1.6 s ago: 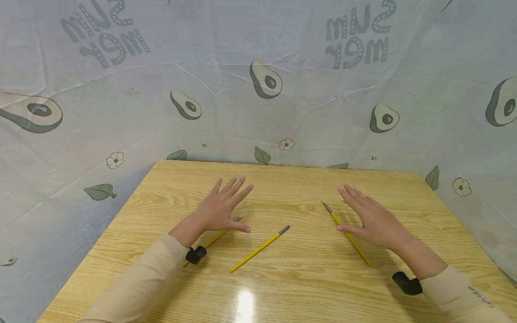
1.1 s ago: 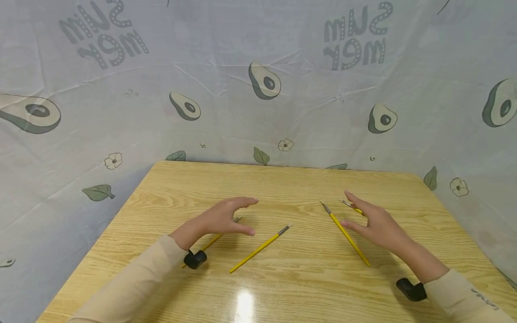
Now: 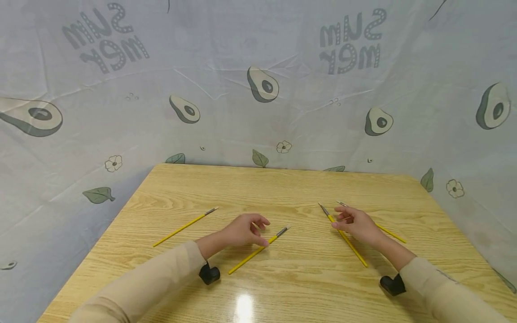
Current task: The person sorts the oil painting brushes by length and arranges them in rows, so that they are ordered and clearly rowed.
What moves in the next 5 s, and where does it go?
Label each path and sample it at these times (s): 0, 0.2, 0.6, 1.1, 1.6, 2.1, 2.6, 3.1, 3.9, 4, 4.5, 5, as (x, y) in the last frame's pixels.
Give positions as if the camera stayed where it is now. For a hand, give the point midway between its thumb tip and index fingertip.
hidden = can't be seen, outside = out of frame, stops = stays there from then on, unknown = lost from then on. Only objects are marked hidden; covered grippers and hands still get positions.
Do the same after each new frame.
yellow paintbrush: (258, 250) (258, 250) (258, 250) (258, 250) (259, 250) (259, 249) (258, 249) (259, 247) (261, 244) (261, 243) (260, 237) (261, 229)
yellow paintbrush: (343, 235) (343, 235) (343, 235) (343, 235) (343, 235) (343, 235) (343, 234) (342, 234) (339, 229) (337, 228) (329, 223) (319, 218)
left hand: (274, 234) (275, 237) (276, 238) (277, 240) (278, 241) (277, 239) (276, 238) (276, 236) (277, 231) (276, 230) (275, 223) (273, 214)
right hand: (337, 216) (337, 217) (337, 218) (335, 220) (334, 221) (334, 221) (335, 222) (336, 221) (336, 216) (335, 215) (329, 209) (318, 203)

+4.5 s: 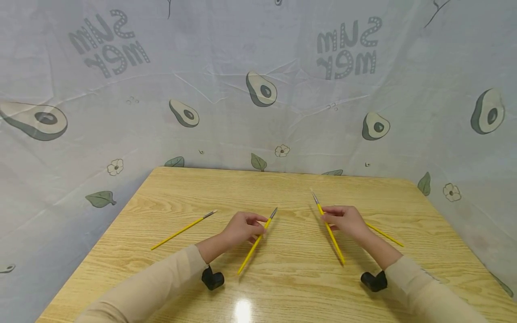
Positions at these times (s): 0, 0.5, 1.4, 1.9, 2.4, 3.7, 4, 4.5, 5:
yellow paintbrush: (258, 240) (259, 232) (263, 210) (265, 204) (262, 198) (268, 195) stops
yellow paintbrush: (327, 226) (317, 221) (300, 210) (296, 206) (295, 201) (290, 196) stops
left hand: (273, 226) (271, 217) (272, 196) (271, 191) (271, 185) (276, 186) stops
right hand: (327, 212) (316, 206) (301, 196) (299, 194) (298, 190) (293, 187) stops

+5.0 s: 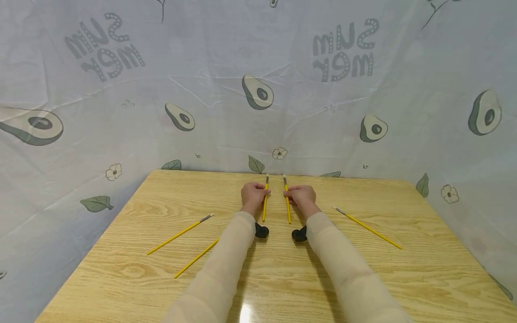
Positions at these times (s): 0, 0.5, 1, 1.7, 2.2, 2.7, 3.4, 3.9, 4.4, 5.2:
left hand: (273, 190) (273, 191) (273, 192) (273, 191) (273, 191) (274, 190) (274, 188) (270, 192) (264, 196) (240, 219)
right hand: (290, 191) (289, 192) (289, 193) (290, 192) (290, 193) (290, 193) (297, 190) (302, 193) (303, 200) (324, 207)

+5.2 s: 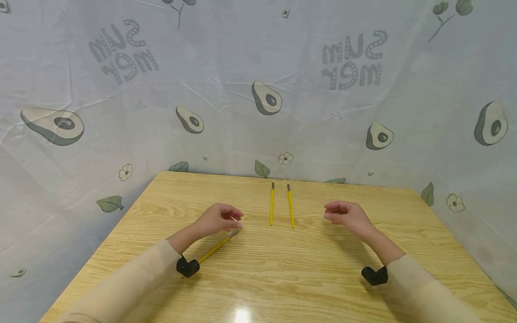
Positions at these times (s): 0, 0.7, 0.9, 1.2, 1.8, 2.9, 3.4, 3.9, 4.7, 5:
left hand: (247, 220) (230, 234) (226, 236) (225, 239) (226, 244) (226, 246) (226, 245) (226, 243) (229, 237) (231, 236)
right hand: (330, 211) (360, 215) (365, 216) (369, 219) (370, 225) (368, 230) (369, 230) (369, 230) (365, 225) (361, 224)

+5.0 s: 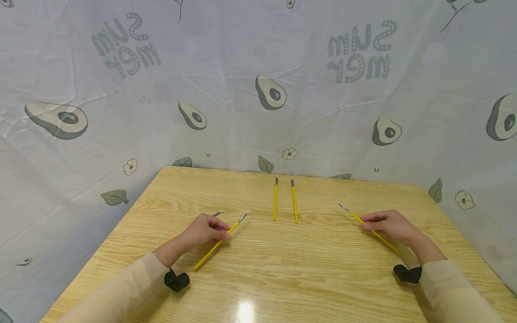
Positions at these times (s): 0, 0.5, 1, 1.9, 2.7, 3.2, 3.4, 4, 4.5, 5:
yellow paintbrush: (222, 240) (231, 240) (242, 242) (256, 248) (262, 256) (262, 260) stops
yellow paintbrush: (369, 228) (359, 230) (346, 232) (321, 247) (308, 259) (310, 265) stops
left hand: (234, 233) (243, 233) (253, 234) (267, 239) (272, 246) (273, 251) stops
right hand: (366, 222) (356, 222) (344, 224) (322, 236) (309, 249) (310, 256) (310, 257) stops

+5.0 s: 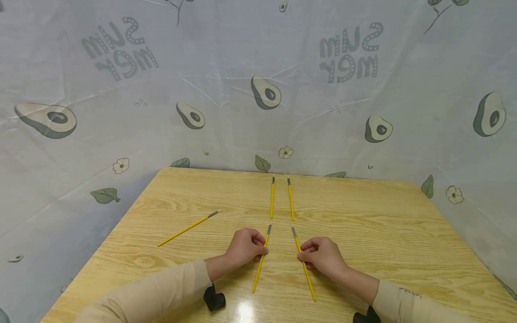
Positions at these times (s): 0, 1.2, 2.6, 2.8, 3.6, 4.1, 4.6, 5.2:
left hand: (271, 248) (272, 247) (276, 249) (276, 249) (243, 226) (216, 215) (201, 217) (204, 222)

